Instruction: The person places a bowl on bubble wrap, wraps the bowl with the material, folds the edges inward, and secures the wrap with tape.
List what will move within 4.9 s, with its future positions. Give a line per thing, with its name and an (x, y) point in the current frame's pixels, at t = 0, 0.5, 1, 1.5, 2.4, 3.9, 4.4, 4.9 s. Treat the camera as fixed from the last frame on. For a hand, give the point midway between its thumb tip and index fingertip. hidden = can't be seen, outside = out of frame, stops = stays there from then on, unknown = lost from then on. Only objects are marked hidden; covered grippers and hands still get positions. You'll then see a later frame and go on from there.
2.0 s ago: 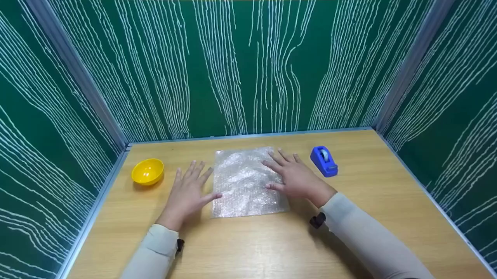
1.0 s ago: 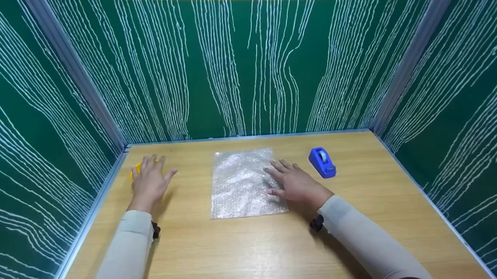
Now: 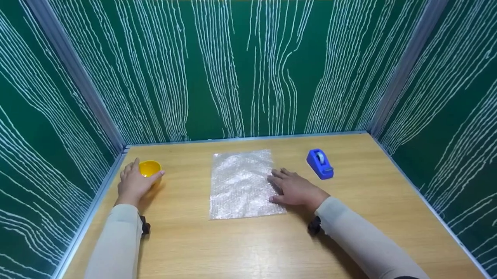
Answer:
yellow bowl: (148, 170) (147, 172) (149, 171) (150, 172) (179, 165) (239, 170) (245, 176) (246, 178)
left hand: (160, 162) (156, 168) (157, 171) (159, 172) (188, 166) (249, 168) (255, 175) (256, 176)

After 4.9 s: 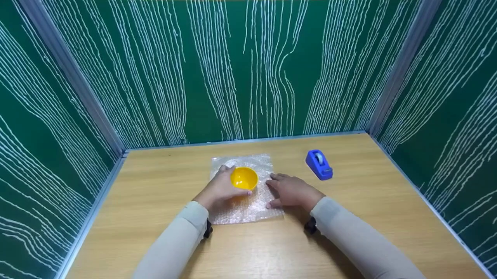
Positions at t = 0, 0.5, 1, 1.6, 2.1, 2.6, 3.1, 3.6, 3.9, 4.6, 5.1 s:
right hand: (276, 192) (276, 192) (276, 192) (281, 201) (286, 213) (285, 208) (284, 201) (283, 193) (281, 190) (270, 181) (262, 177)

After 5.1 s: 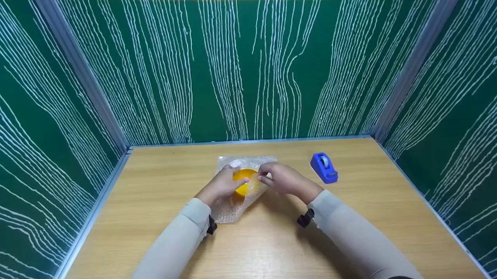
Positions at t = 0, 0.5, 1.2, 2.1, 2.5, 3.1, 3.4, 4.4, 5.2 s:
right hand: (268, 178) (263, 175) (261, 174) (272, 166) (282, 160) (283, 164) (283, 164) (281, 154) (275, 152)

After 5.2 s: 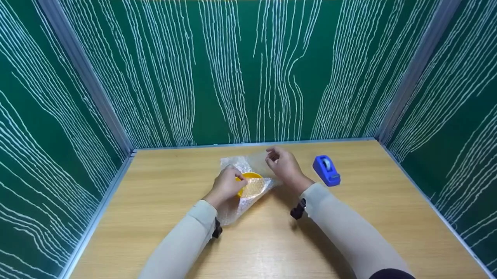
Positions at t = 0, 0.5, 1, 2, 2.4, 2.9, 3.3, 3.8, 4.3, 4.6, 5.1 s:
clear bubble wrap sheet: (247, 188) (245, 189) (243, 189) (239, 191) stops
left hand: (255, 180) (255, 181) (257, 181) (249, 174) (234, 166) (233, 166) (234, 166) (234, 165) (231, 164) (233, 160) (245, 163)
right hand: (276, 155) (267, 168) (262, 181) (263, 193) stops

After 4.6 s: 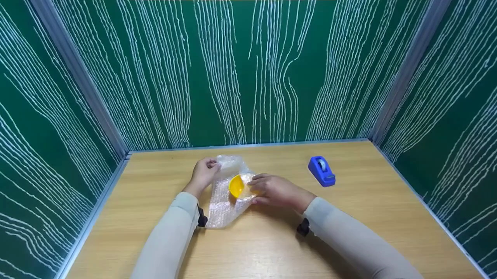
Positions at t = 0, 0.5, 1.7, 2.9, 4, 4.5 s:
left hand: (229, 162) (240, 164) (258, 186) (250, 186) (226, 216) (222, 224)

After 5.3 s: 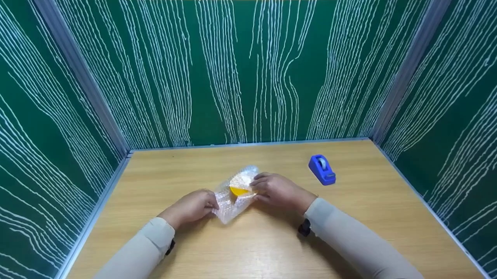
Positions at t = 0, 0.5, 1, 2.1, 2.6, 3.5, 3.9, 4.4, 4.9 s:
clear bubble wrap sheet: (237, 195) (240, 194) (243, 190) (245, 189) (246, 189) (245, 189) (245, 188) (247, 188) (249, 188)
left hand: (227, 209) (234, 202) (242, 193) (252, 182) (253, 183) (254, 197) stops
right hand: (261, 193) (262, 193) (262, 193) (260, 195) (260, 193) (259, 194) (259, 194) (271, 181) (306, 159)

